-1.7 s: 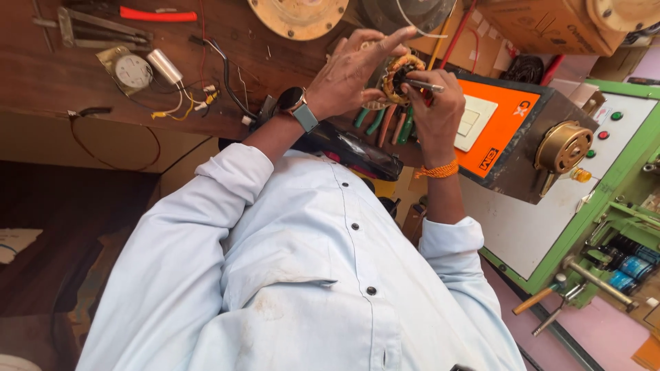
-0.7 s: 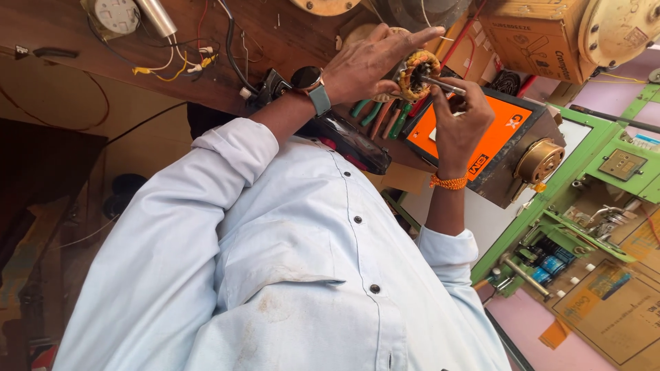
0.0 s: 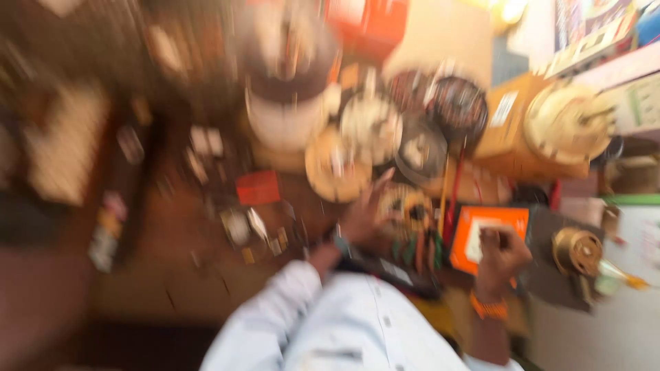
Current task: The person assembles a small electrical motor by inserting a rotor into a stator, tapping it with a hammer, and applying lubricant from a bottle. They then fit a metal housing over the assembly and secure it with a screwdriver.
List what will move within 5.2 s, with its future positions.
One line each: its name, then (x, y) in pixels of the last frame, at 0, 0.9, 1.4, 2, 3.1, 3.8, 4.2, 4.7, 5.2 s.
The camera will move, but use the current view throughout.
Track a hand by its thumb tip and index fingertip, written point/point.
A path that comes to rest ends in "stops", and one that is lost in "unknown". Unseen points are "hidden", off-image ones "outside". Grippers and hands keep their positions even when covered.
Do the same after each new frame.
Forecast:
brass motor housing cover: (577, 250) (577, 250) (577, 250) (577, 250) (577, 250) (505, 228) (438, 208) stops
left hand: (406, 219)/(392, 169) (409, 213)/(410, 194) (424, 211)/(424, 190) (427, 205)/(429, 201) (355, 204)/(357, 192) (356, 211)/(359, 208) (337, 215)/(340, 211) (353, 217)/(355, 214) (398, 236)/(396, 188)
right hand: (487, 223)/(482, 228) (413, 203)/(420, 196) (430, 217)/(431, 210) (471, 222)/(462, 222) (634, 275)/(643, 262) (485, 252)/(534, 211) (424, 235)/(443, 183) stops

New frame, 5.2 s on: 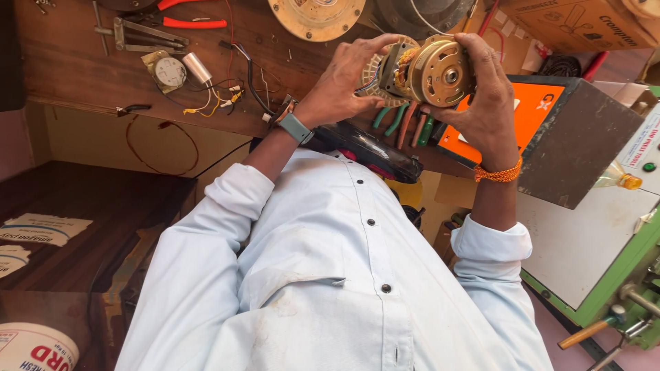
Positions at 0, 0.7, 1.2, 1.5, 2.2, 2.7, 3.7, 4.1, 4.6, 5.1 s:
brass motor housing cover: (442, 73) (439, 73) (436, 75) (437, 74) (415, 75) (413, 74) (408, 71) stops
motor stator assembly with rotor shaft: (393, 70) (407, 68) (399, 71) (399, 70) (390, 74) stops
pliers with brown handles: (412, 122) (412, 122) (412, 122) (412, 122) (412, 122) (412, 122) (412, 122) (413, 116) (468, 184) (459, 148)
left hand: (385, 109)/(394, 39) (411, 106)/(422, 25) (406, 110)/(415, 17) (401, 112)/(413, 13) (400, 110)/(418, 17) unknown
right hand: (420, 107)/(458, 37) (407, 103)/(452, 38) (406, 102)/(452, 42) (407, 106)/(445, 44) (397, 102)/(429, 46) (408, 109)/(457, 71) (382, 116)/(425, 83) (412, 88)/(435, 79) (452, 196)/(451, 180) (418, 166)/(460, 128)

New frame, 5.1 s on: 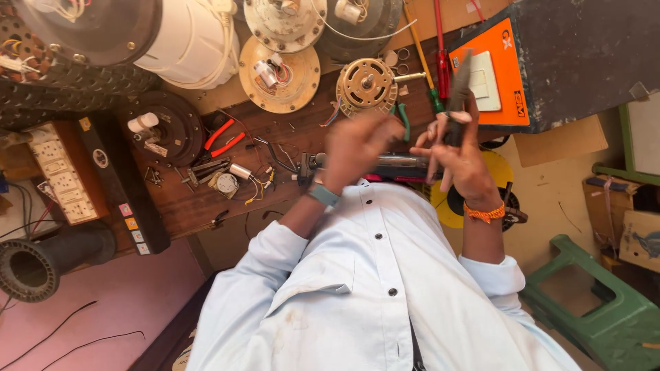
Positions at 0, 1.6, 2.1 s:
brass motor housing cover: (367, 83) (367, 83) (382, 82)
pliers with brown handles: (454, 115) (425, 71) (399, 68)
left hand: (393, 131)/(392, 115) (351, 52)/(334, 64) (377, 84)/(342, 77)
right hand: (434, 150)/(459, 93) (462, 110)/(465, 40) (456, 100)/(439, 47)

